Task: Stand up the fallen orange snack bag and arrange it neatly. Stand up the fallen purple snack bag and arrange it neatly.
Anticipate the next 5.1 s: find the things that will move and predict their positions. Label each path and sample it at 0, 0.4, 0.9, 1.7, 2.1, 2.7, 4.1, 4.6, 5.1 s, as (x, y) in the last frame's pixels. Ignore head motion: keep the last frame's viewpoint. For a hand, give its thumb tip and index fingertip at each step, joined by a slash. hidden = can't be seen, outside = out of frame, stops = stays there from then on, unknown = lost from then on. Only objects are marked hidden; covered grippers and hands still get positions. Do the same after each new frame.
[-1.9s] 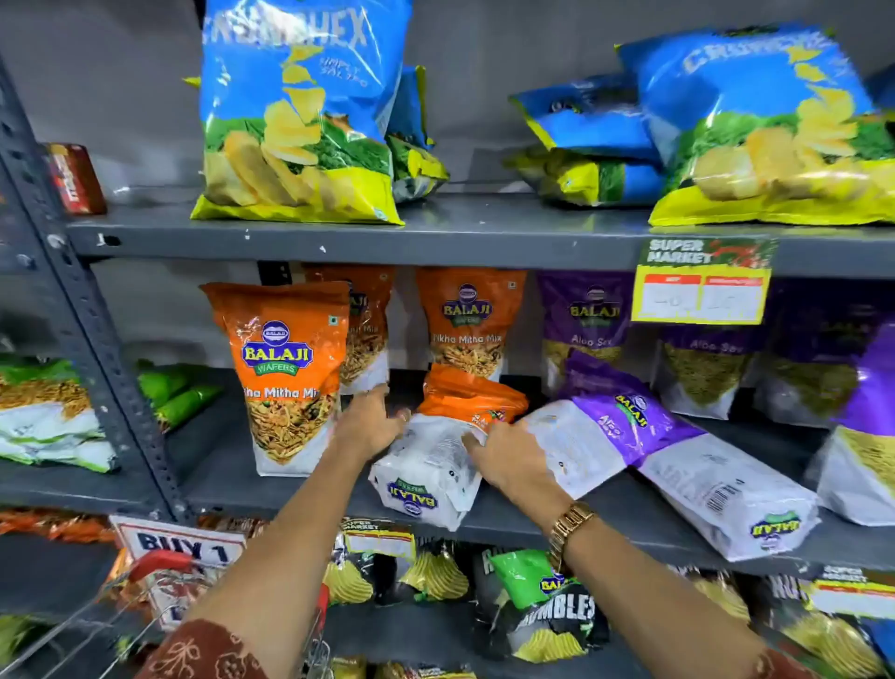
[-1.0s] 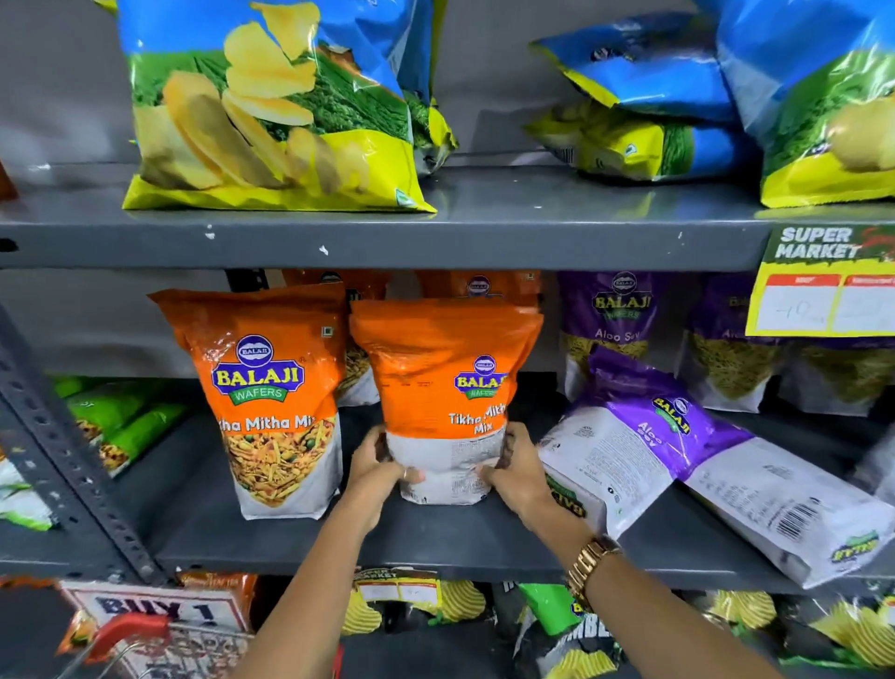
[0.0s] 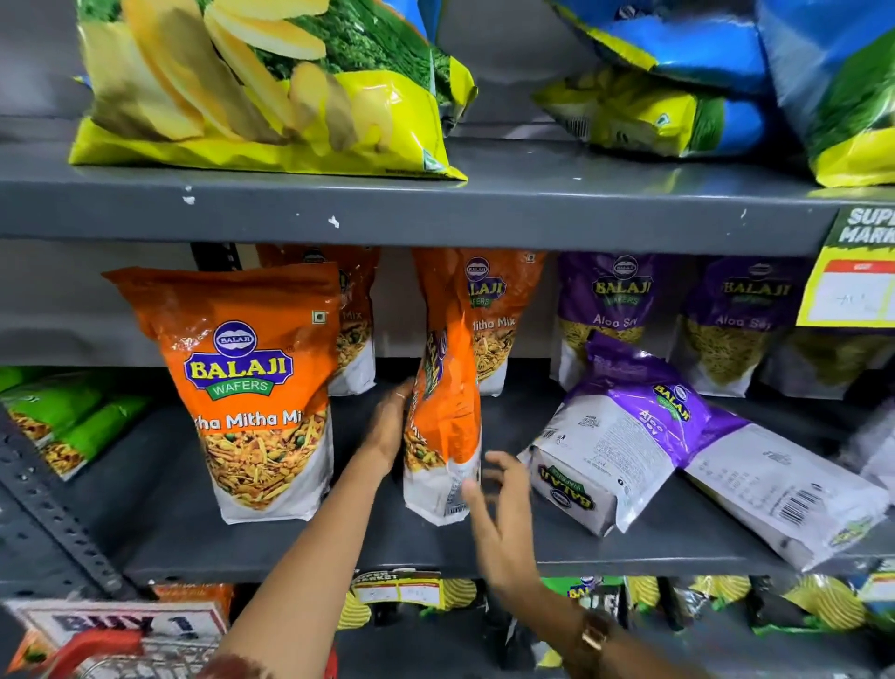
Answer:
orange Balaji snack bag: (443, 399) (450, 394) (442, 397) (411, 403) stops
purple Balaji Aloo Sev bag: (618, 434) (618, 434) (618, 434) (618, 434) (621, 436) (591, 381) (623, 390) (611, 377) (616, 383)
left hand: (417, 376)/(437, 392) (397, 391)/(411, 393) (404, 439)/(389, 424) (553, 396)/(555, 370) (586, 420)/(559, 430) (567, 452)/(544, 418) (580, 378)/(586, 383) (609, 417)/(566, 421) (624, 421)/(598, 419)
right hand: (465, 477)/(477, 454) (478, 447)/(471, 425) (489, 421)/(457, 423) (671, 415)/(658, 401) (639, 436)/(678, 440) (628, 435)/(654, 388) (653, 481)/(644, 457) (651, 407)/(622, 414) (684, 401)/(670, 397)

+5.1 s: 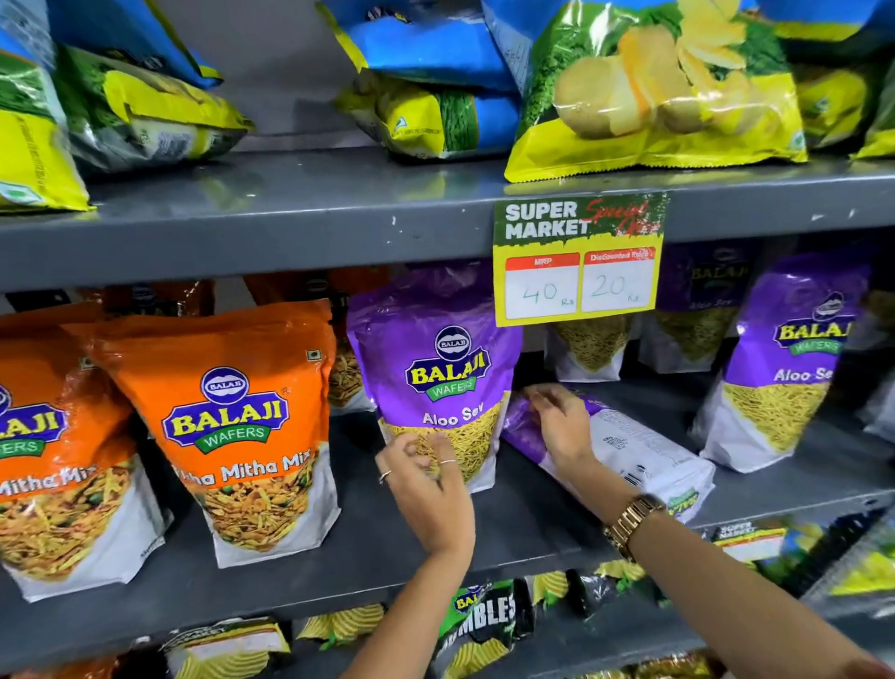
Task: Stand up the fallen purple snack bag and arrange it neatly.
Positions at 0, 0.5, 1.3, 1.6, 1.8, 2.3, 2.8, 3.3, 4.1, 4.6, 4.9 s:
purple Balaji Aloo Sev bag: (622, 455) (605, 463) (619, 364) (617, 361) (615, 361) (628, 370) (620, 369) (619, 375) (631, 376) (616, 380) (625, 379)
left hand: (440, 430)/(423, 430) (556, 449)/(547, 460) (585, 403)/(587, 376) (562, 394)/(573, 375) (543, 373)/(574, 371) (565, 403)/(573, 393) (579, 392)/(545, 387) (600, 429)/(579, 426) (546, 323)/(545, 318) (615, 459)/(559, 416) (627, 452)/(556, 412)
right hand: (530, 396)/(518, 394) (595, 403)/(603, 406) (637, 394)/(646, 356) (640, 400)/(659, 361) (647, 416)/(657, 390) (653, 397)/(636, 398) (655, 434)/(645, 420) (651, 417)/(638, 418) (700, 318)/(700, 308) (659, 425)/(647, 422) (670, 423)/(672, 406)

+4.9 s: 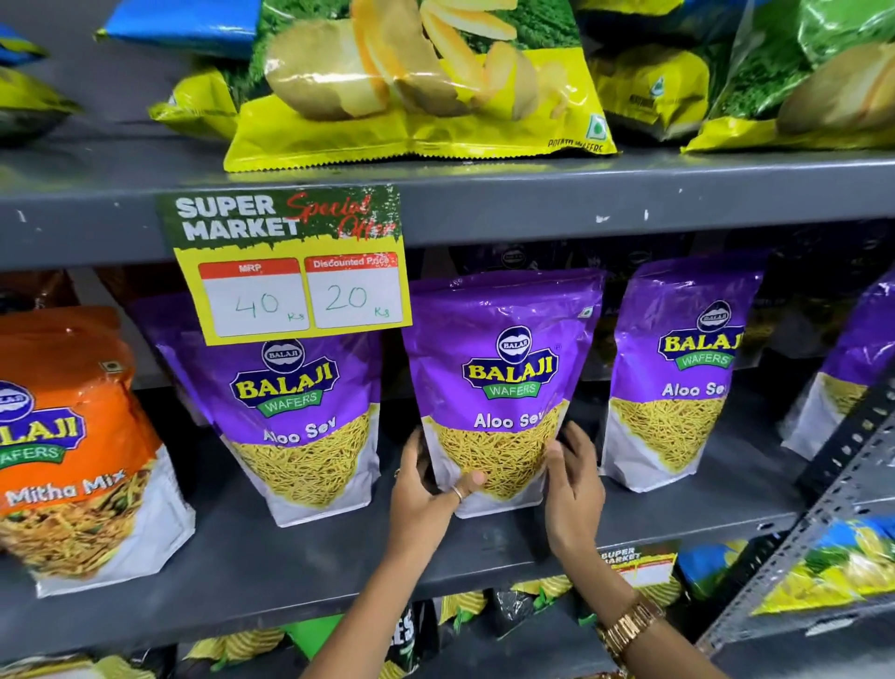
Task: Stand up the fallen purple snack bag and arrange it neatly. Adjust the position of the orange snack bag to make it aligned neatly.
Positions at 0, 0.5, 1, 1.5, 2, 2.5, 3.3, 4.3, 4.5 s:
orange Balaji snack bag: (67, 451) (67, 451) (67, 451) (67, 451) (67, 451) (67, 451) (67, 451) (78, 445) (104, 441)
purple Balaji Aloo Sev bag: (289, 402) (289, 402) (296, 405) (295, 416) (298, 414) (311, 416) (299, 414) stops
left hand: (489, 474)/(438, 425) (256, 444)/(224, 439) (287, 481)/(277, 445) (246, 431)/(226, 398) (177, 365)/(186, 360) (235, 451)/(270, 441) (6, 485)/outside outside outside/(51, 470)
right hand: (549, 440)/(560, 420) (407, 438)/(412, 420) (284, 494)/(366, 404) (361, 409)/(378, 391) (401, 366)/(406, 358) (372, 454)/(370, 443) (136, 494)/(161, 451) (161, 408)/(142, 409) (149, 470)/(175, 461)

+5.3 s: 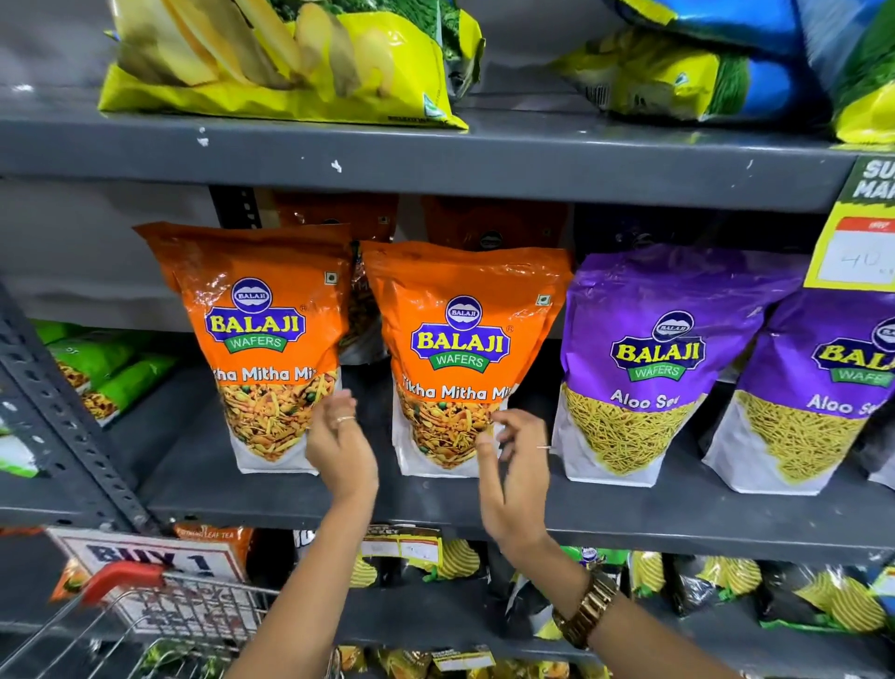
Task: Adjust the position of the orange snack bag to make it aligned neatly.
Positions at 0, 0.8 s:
left hand: (340, 398)/(355, 389) (257, 382)/(254, 378)
right hand: (483, 429)/(489, 409) (302, 442)/(341, 395)

